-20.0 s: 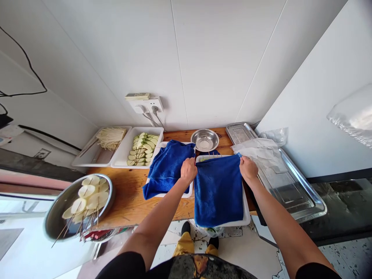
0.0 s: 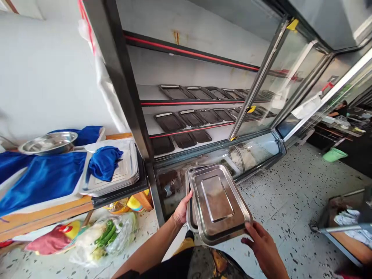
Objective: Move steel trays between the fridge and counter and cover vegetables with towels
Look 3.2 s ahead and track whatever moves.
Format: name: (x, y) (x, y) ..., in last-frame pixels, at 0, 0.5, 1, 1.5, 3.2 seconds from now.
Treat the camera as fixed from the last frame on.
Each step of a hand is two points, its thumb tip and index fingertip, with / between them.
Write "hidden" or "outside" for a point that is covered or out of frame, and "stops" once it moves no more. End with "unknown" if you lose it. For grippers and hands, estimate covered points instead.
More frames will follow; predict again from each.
small steel tray: (219, 201) (225, 163) (219, 135) (218, 135) (232, 125)
stack of small steel trays: (201, 200) (204, 174) (209, 178) (213, 175) (221, 162)
left hand: (193, 192)/(201, 194) (196, 171)/(201, 173) (202, 178)/(203, 181) (208, 176)/(208, 181) (218, 168)/(214, 170)
right hand: (246, 222)/(243, 221) (238, 171)/(239, 176) (224, 137)/(224, 137) (222, 136)/(221, 135) (240, 157)/(239, 160)

